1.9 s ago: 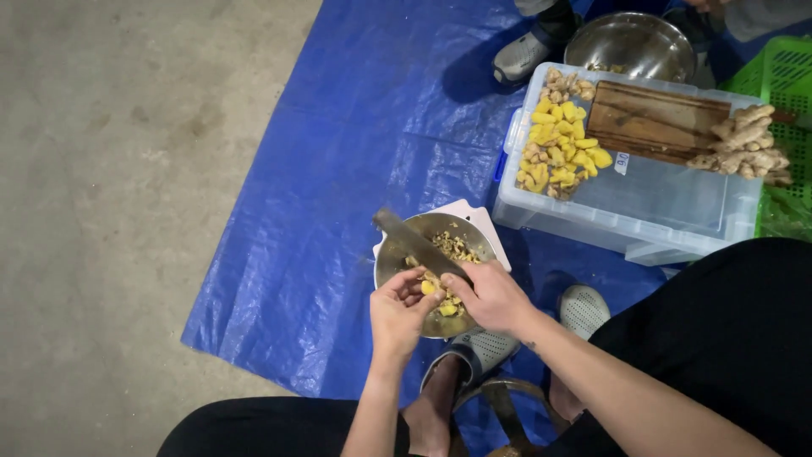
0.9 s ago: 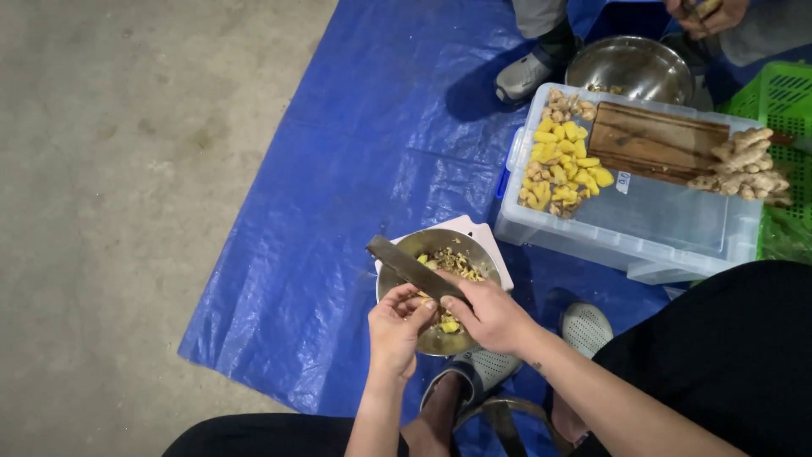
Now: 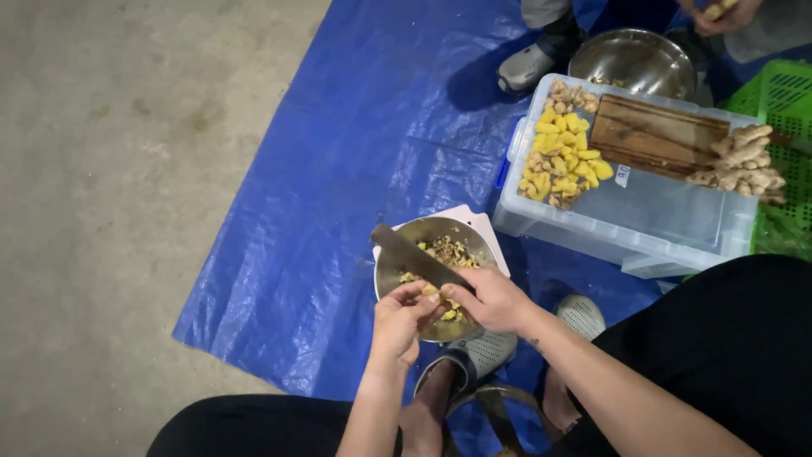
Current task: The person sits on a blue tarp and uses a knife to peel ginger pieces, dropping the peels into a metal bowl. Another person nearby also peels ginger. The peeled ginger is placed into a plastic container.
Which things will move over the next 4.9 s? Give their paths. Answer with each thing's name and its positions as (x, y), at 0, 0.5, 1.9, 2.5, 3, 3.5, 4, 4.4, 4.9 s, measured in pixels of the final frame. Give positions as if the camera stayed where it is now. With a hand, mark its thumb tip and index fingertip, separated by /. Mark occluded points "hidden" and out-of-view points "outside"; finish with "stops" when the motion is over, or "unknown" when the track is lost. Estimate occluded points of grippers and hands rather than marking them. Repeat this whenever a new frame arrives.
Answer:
large knife with wooden handle: (430, 268) (443, 252) (448, 253) (445, 248) (437, 253) (443, 249) (448, 246) (454, 246) (456, 244)
knobby yellow ginger piece: (429, 293) (437, 288) (436, 280) (433, 277) (430, 276) (440, 282) (438, 280) (442, 282) (447, 285)
left hand: (439, 295)/(427, 284) (434, 296)/(428, 283) (431, 286)/(429, 274) (437, 279)/(440, 271) (434, 280)/(445, 279) (441, 283)/(441, 277) (443, 281)/(438, 272) (445, 284)/(439, 270) (449, 292)/(447, 274)
right hand: (441, 284)/(445, 291) (452, 271)/(466, 298) (440, 287)/(460, 296) (450, 263)/(451, 284) (445, 270)/(437, 272) (446, 270)/(466, 289) (450, 265)/(463, 283) (456, 255)/(464, 285) (457, 261)/(471, 289)

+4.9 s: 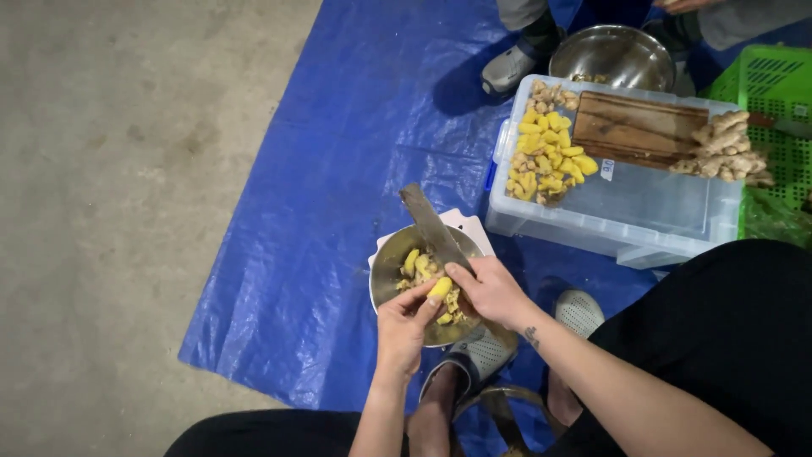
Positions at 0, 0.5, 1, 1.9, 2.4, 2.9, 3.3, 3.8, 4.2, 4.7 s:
large knife with wooden handle: (445, 248) (438, 252) (434, 259) (447, 250) (439, 261) (420, 273) (425, 270) (428, 270) (430, 268) (441, 260)
knobby yellow ginger piece: (439, 289) (433, 289) (433, 292) (401, 280) (408, 285) (415, 293) (420, 292) (422, 294) (426, 294) (432, 292)
left hand: (441, 296)/(438, 278) (436, 297)/(428, 275) (439, 300)/(430, 279) (391, 287)/(398, 266) (410, 295)/(395, 277) (423, 296)/(406, 275) (426, 297)/(411, 278) (431, 299)/(416, 276) stops
right hand: (447, 265)/(463, 291) (442, 256)/(462, 298) (443, 274)/(464, 307) (442, 270)/(454, 267) (439, 279)/(450, 282) (426, 292)/(421, 273) (433, 289)/(450, 306) (436, 288)/(444, 305) (433, 285)/(447, 317) (442, 273)/(457, 296)

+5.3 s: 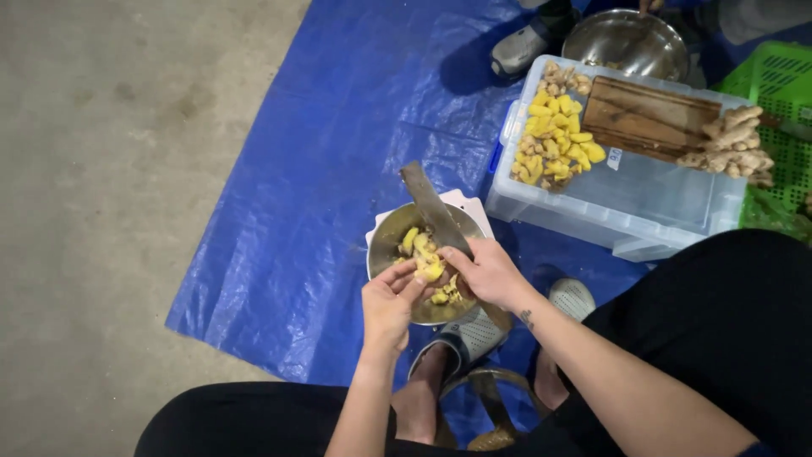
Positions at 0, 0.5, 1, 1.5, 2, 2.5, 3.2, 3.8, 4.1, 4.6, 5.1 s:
large knife with wooden handle: (447, 234) (439, 242) (443, 241) (438, 244) (438, 245) (437, 244) (433, 247) (438, 244) (445, 238) (454, 231) (453, 228)
left hand: (427, 275)/(419, 261) (430, 282)/(424, 262) (433, 278)/(429, 258) (438, 283)/(423, 254) (444, 280)/(432, 265) (439, 278)/(428, 261) (434, 278)/(421, 258) (441, 282)/(433, 266) (435, 279)/(429, 262) stops
right hand: (445, 245)/(451, 270) (446, 253)/(457, 278) (446, 251)/(462, 275) (440, 250)/(453, 284) (442, 261)/(456, 281) (439, 255)/(448, 277) (432, 264)/(442, 278) (440, 260)/(461, 281) (448, 251)/(459, 280) (451, 249)/(456, 267) (453, 250)/(449, 247)

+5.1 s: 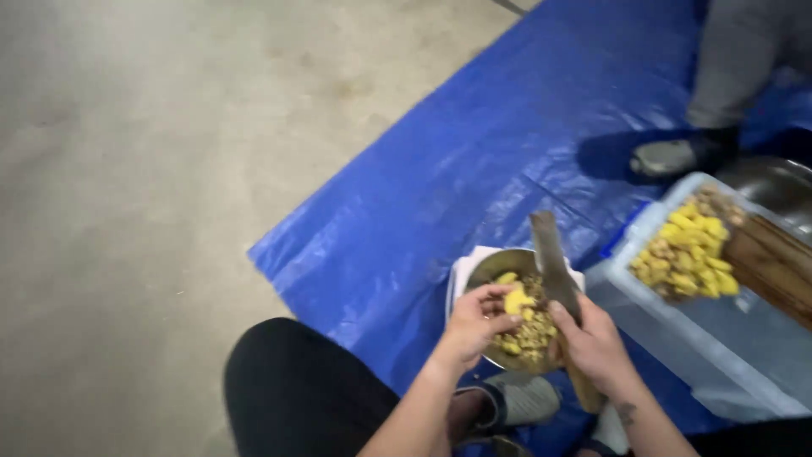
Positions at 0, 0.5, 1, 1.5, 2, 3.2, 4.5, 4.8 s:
large knife with wooden handle: (558, 284) (551, 286) (542, 298) (556, 294) (560, 290) (545, 291) (543, 288) (551, 288)
knobby yellow ginger piece: (516, 301) (527, 310) (526, 322) (531, 321) (515, 303) (524, 305) (511, 302) (515, 305)
left hand: (521, 320)/(513, 291) (529, 324)/(523, 297) (531, 334)/(527, 314) (529, 334)/(535, 315) (525, 313)/(513, 293) (531, 315)/(521, 294) (518, 311)/(496, 298) (512, 307)/(506, 297)
right hand: (552, 304)/(545, 300) (555, 306)/(546, 324) (547, 321)/(536, 317) (552, 330)/(537, 332) (561, 300)/(552, 328) (544, 311)/(548, 297) (539, 307)/(529, 325) (549, 302)/(546, 336)

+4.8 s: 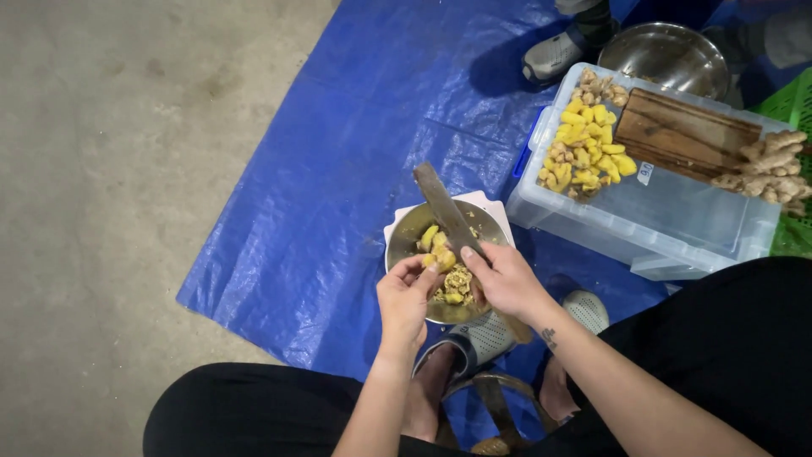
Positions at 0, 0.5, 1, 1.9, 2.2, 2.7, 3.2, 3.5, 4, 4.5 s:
large knife with wooden handle: (459, 235) (443, 244) (456, 235) (459, 232) (443, 243) (454, 244) (461, 244) (459, 248) (447, 259) (446, 258)
knobby yellow ginger piece: (439, 260) (438, 262) (448, 268) (442, 269) (440, 270) (420, 256) (409, 230) (395, 167) (436, 168) (429, 164)
left hand: (437, 264)/(429, 255) (446, 268)/(439, 259) (451, 276)/(443, 266) (443, 275)/(436, 263) (444, 281)/(438, 268) (414, 260)/(411, 253) (407, 242)/(404, 229) (399, 174)/(383, 156) (434, 170)/(436, 170) (427, 169)/(429, 165)
right hand: (462, 250)/(468, 283) (449, 257)/(446, 239) (458, 253)/(478, 273) (463, 249)/(475, 279) (446, 260)/(464, 272) (452, 261)/(467, 273) (464, 237)/(453, 233) (469, 254)/(444, 236) (481, 270)/(470, 255) (477, 284)/(459, 259)

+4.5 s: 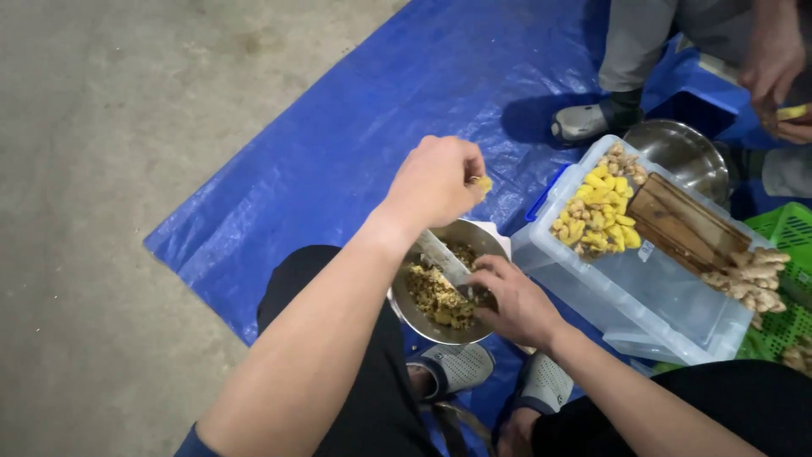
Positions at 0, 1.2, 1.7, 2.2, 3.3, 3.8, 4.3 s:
large knife with wooden handle: (463, 279) (485, 290) hidden hidden (482, 276) (482, 276) (465, 283)
knobby yellow ginger piece: (481, 184) (584, 218) hidden hidden hidden hidden hidden
left hand: (479, 188)/(480, 185) (580, 222)/(582, 220) (621, 193)/(622, 190) (613, 175)/(622, 171) (356, 235)/(355, 217) (365, 237)/(365, 218) (393, 242)/(393, 225)
right hand: (477, 313)/(466, 284) (491, 330)/(480, 310) unknown

